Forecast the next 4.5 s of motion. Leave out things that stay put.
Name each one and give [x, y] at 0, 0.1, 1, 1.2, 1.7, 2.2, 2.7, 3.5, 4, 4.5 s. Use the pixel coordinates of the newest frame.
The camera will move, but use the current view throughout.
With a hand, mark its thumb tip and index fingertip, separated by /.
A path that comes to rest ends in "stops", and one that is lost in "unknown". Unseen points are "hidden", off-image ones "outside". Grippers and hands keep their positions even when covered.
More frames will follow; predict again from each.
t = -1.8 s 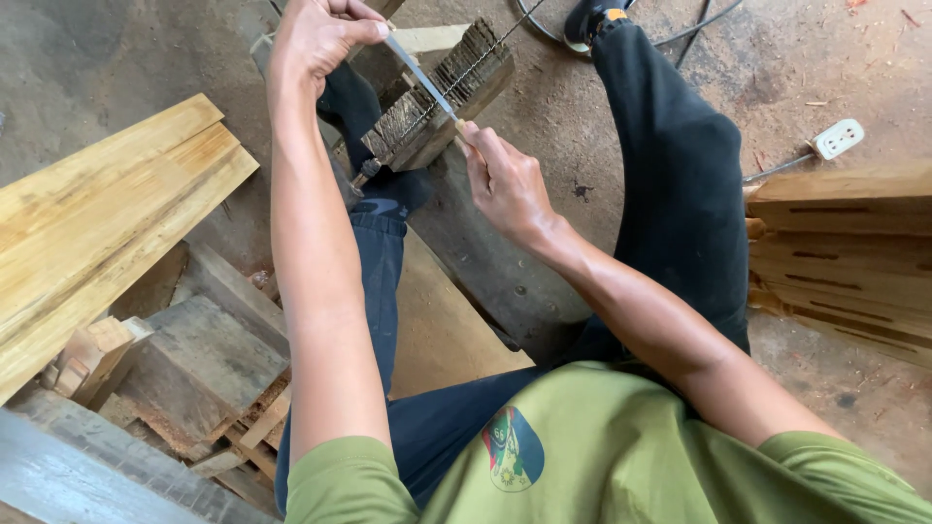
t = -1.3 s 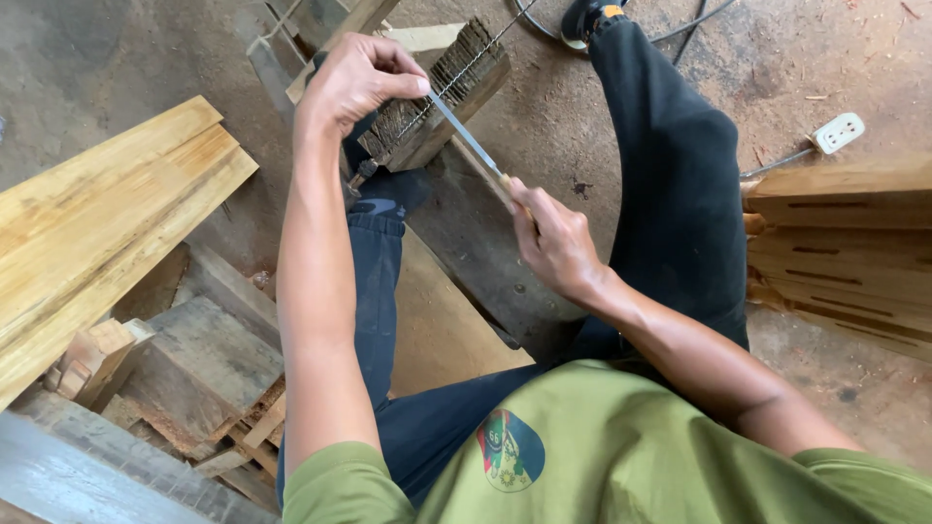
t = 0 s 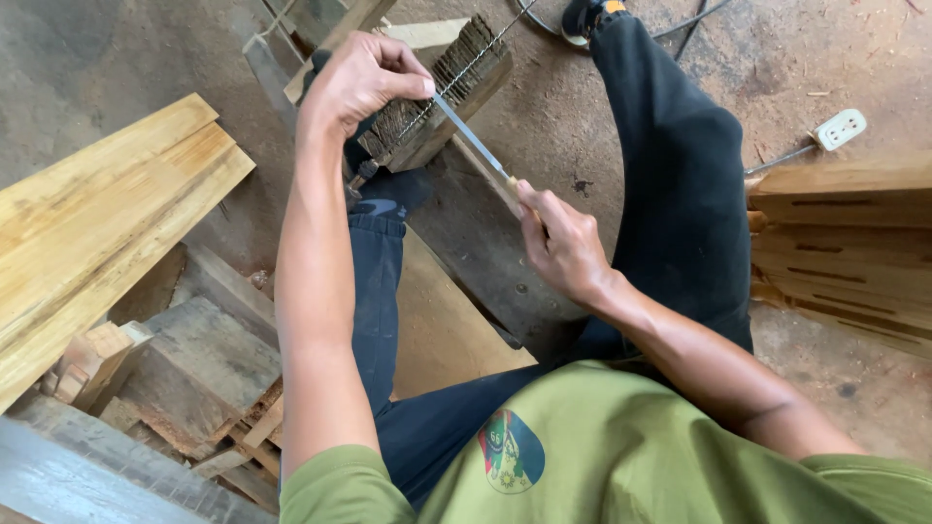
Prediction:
metal file with wooden handle: [488, 157] [476, 142] [489, 108] [569, 122] [571, 132] [575, 134] [565, 138] [494, 148] [485, 147] [482, 148]
wooden frame saw: [272, 80] [272, 80] [272, 80] [274, 98] [244, 109] [233, 114] [246, 115] [264, 112] [267, 110] [270, 108]
left hand: [436, 94]/[431, 85] [427, 81]/[421, 69] [272, 23]/[273, 16] [304, 119]/[305, 145] [295, 123]/[301, 138] [291, 128]/[294, 146] [297, 126]/[301, 145] [311, 133]/[317, 149] stops
right hand: [525, 208]/[519, 194] [514, 195]/[508, 182] [528, 176]/[523, 155] [599, 186]/[596, 172] [599, 188]/[601, 173] [602, 192]/[607, 177] [593, 196]/[595, 181] [528, 199]/[526, 181] [520, 199]/[514, 185] [518, 202]/[513, 190]

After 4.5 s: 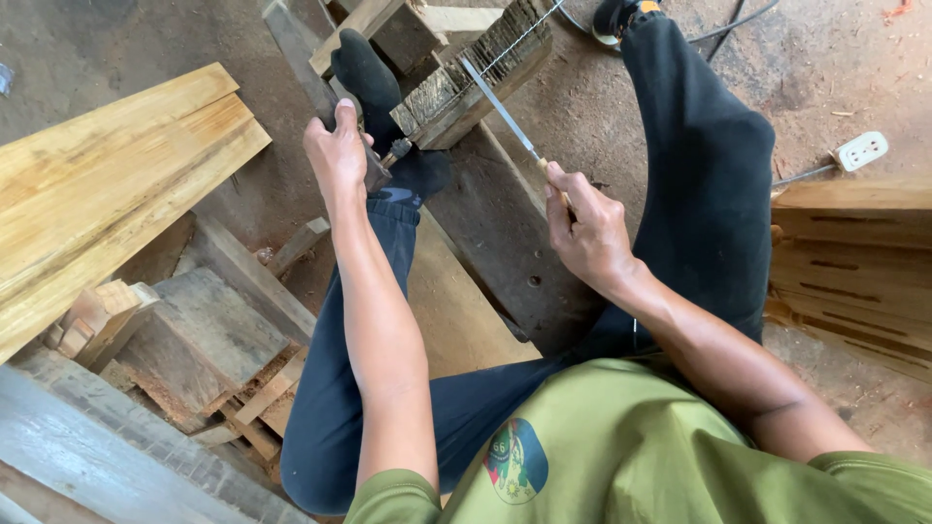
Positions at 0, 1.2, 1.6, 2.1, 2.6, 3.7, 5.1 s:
metal file with wooden handle: [518, 134] [522, 134] [511, 113] [511, 120] [480, 86] [493, 101] [469, 83]
wooden frame saw: [310, 77] [316, 50] stops
left hand: [346, 107]/[350, 126] [349, 67]/[346, 59] [473, 30]/[466, 29] [475, 48]/[464, 50] [441, 8]/[431, 13] [455, 28]/[439, 26] [422, 3]/[397, 13]
right hand: [550, 190]/[546, 178] [554, 190]/[554, 183] [544, 169]/[539, 155] [549, 177]/[543, 166] [512, 138]/[508, 136] [526, 153]/[521, 139] [503, 136]/[497, 127]

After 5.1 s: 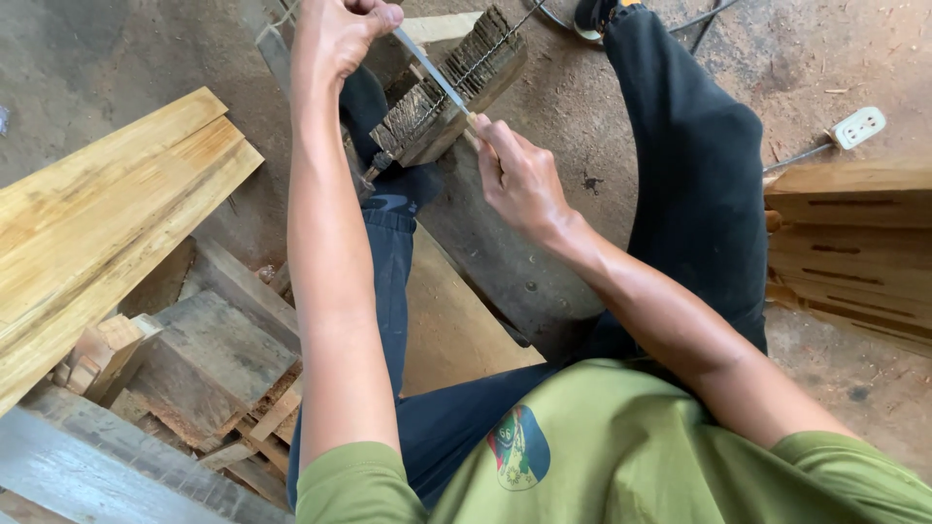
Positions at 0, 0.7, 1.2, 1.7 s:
metal file with wooden handle: [449, 92] [486, 134] [448, 88] [494, 153]
left hand: [397, 13]/[371, 26] [439, 62]/[426, 63] [397, 14]/[371, 6] [448, 86]/[436, 83]
right hand: [486, 145]/[479, 136] [524, 186]/[515, 168] [482, 145]/[478, 133] [535, 207]/[528, 191]

